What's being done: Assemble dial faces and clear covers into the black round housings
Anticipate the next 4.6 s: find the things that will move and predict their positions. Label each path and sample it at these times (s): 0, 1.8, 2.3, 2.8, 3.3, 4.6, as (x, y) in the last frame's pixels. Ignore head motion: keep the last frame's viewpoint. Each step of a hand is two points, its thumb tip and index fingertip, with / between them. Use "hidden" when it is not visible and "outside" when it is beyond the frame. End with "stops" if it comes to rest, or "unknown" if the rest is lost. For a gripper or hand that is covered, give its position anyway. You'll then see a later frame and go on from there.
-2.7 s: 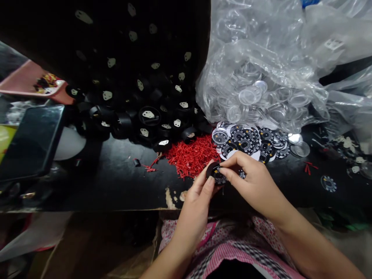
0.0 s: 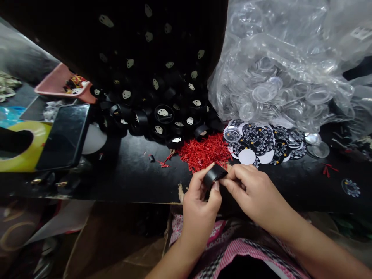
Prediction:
black round housing: hidden hidden (174, 141) (161, 147) (219, 194) (223, 175)

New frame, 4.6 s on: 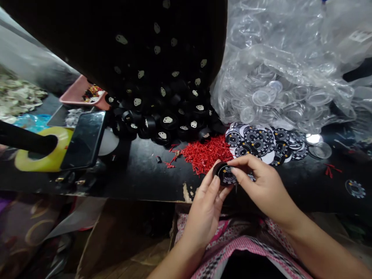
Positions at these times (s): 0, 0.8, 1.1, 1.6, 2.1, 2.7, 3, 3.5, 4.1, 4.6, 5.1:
black round housing: (223, 174) (226, 178) (223, 183) (202, 182) (196, 180) (201, 174) (203, 178) (214, 170) (213, 177) (216, 172) (225, 173)
black printed dial face: (227, 175) (228, 180) (224, 186) (203, 183) (197, 181) (203, 174) (205, 179) (216, 171) hidden hidden (225, 174)
left hand: (215, 174)/(218, 162) (227, 181)/(227, 169) (227, 187)/(225, 175) (204, 182)/(202, 177) (198, 180)/(199, 173) (203, 174)/(208, 170) (203, 178)/(205, 169) (218, 174)/(215, 163) (217, 181)/(216, 170) (217, 173)/(217, 163) (214, 171)/(216, 162)
right hand: (235, 168)/(230, 165) (231, 173)/(233, 169) (233, 182)/(226, 175) (223, 166)/(225, 168) (224, 167)/(226, 170) (221, 173)/(222, 174) (222, 172)/(227, 177) (222, 174)/(224, 181) (223, 180)/(232, 192) (224, 172)/(223, 179) (245, 122)/(248, 111)

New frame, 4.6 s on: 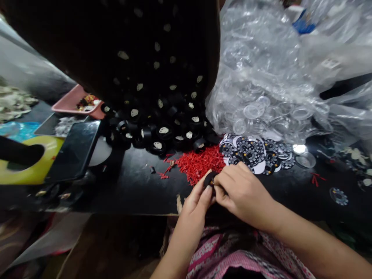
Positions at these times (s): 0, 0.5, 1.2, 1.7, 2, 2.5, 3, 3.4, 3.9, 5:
black round housing: (210, 182) (218, 183) (213, 181) (215, 195) hidden hidden hidden hidden hidden hidden
clear round cover: hidden hidden (215, 180) (215, 195) hidden hidden hidden hidden hidden hidden
black round housing: hidden hidden hidden hidden hidden (195, 141) (195, 182) (203, 183) (197, 176) (220, 183)
black printed dial face: hidden hidden hidden hidden hidden hidden (241, 160) (229, 173) (228, 171) (223, 186)
left hand: (212, 183)/(212, 173) (209, 181)/(211, 172) (210, 176)/(216, 168) (216, 196)/(217, 180) (153, 223)/(149, 206) (196, 145)/(194, 137) (184, 174)/(193, 172) (189, 177)/(203, 170) (188, 176)/(197, 163) (219, 187)/(220, 173)
right hand: (218, 182)/(218, 188) (238, 133)/(240, 123) (221, 176)/(210, 165) (212, 172)/(218, 189) (212, 173)/(211, 181) (238, 170)/(237, 159) (244, 158)/(237, 152) (237, 169)/(228, 154) (232, 170)/(230, 168) (226, 177)/(228, 178)

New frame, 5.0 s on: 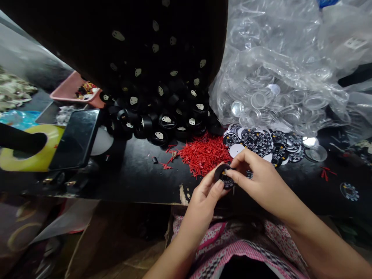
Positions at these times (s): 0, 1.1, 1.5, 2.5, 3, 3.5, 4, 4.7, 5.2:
black round housing: (224, 176) (204, 178) (203, 175) (205, 179) (211, 174) (216, 176) (214, 182) (216, 176) (221, 174)
black printed dial face: (227, 178) (205, 179) (204, 176) (206, 180) (213, 175) (217, 177) hidden hidden (222, 175)
left hand: (223, 179)/(224, 166) (203, 177)/(203, 169) (202, 175)/(202, 168) (205, 179)/(205, 171) (210, 174)/(206, 162) (218, 181)/(216, 172) (217, 187)/(213, 173) (214, 176)/(216, 166) (213, 170)/(216, 163)
right hand: (230, 170)/(233, 170) (224, 169)/(227, 173) (222, 170)/(224, 175) (222, 176)/(224, 178) (223, 179)/(222, 183) (224, 180)/(225, 187) (223, 186)/(224, 195) (223, 173)/(222, 181) (247, 127)/(244, 119)

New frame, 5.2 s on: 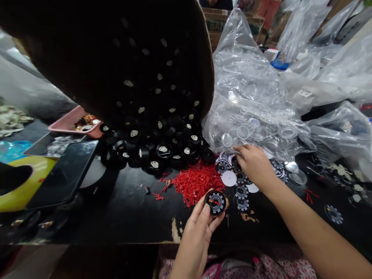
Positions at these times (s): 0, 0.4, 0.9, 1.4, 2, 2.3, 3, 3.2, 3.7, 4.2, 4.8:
clear round cover: hidden (212, 197) (222, 206) hidden hidden hidden hidden hidden hidden hidden hidden
black round housing: hidden hidden hidden hidden hidden (125, 174) (197, 214) (199, 203) (204, 197) (214, 202) (219, 224)
black printed dial face: hidden hidden hidden hidden hidden hidden (239, 178) (226, 183) (222, 199) (218, 204) (221, 227)
left hand: (207, 198)/(210, 190) (209, 192)/(213, 185) (226, 206)/(224, 187) (115, 266)/(104, 249) (137, 173)/(130, 159) (133, 175)/(118, 162) (187, 200)/(198, 195) (186, 196)/(197, 190) (195, 198)/(198, 185) (212, 201)/(214, 190) (222, 229)/(222, 211)
right hand: (237, 154)/(233, 147) (218, 198)/(209, 189) (224, 178)/(224, 195) (178, 141)/(179, 126) (136, 138)/(145, 124) (167, 147)/(163, 144) (233, 176)/(230, 171) (230, 185)/(227, 185) (222, 194)/(217, 187) (220, 194)/(214, 195) (227, 221)/(217, 213)

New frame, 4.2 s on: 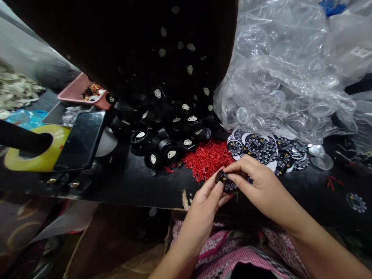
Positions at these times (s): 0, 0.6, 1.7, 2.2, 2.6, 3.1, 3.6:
black round housing: (224, 181) (228, 201) (216, 185) (211, 185) (219, 180) (219, 185) (219, 189)
black printed dial face: (228, 183) (230, 204) (216, 185) (212, 185) (221, 182) hidden hidden
small red needle: hidden hidden (228, 177) (226, 184) (223, 185) hidden hidden
left hand: (222, 179)/(225, 169) (231, 206)/(232, 189) (215, 185)/(216, 176) (211, 183)/(215, 175) (222, 184)/(219, 172) (224, 191)/(221, 181) (219, 196)/(219, 179)
right hand: (231, 174)/(225, 174) (237, 200)/(228, 191) (230, 181)/(233, 186) (231, 184)/(230, 185) (228, 184)/(228, 190) (229, 188)/(233, 199) (226, 190)/(233, 202)

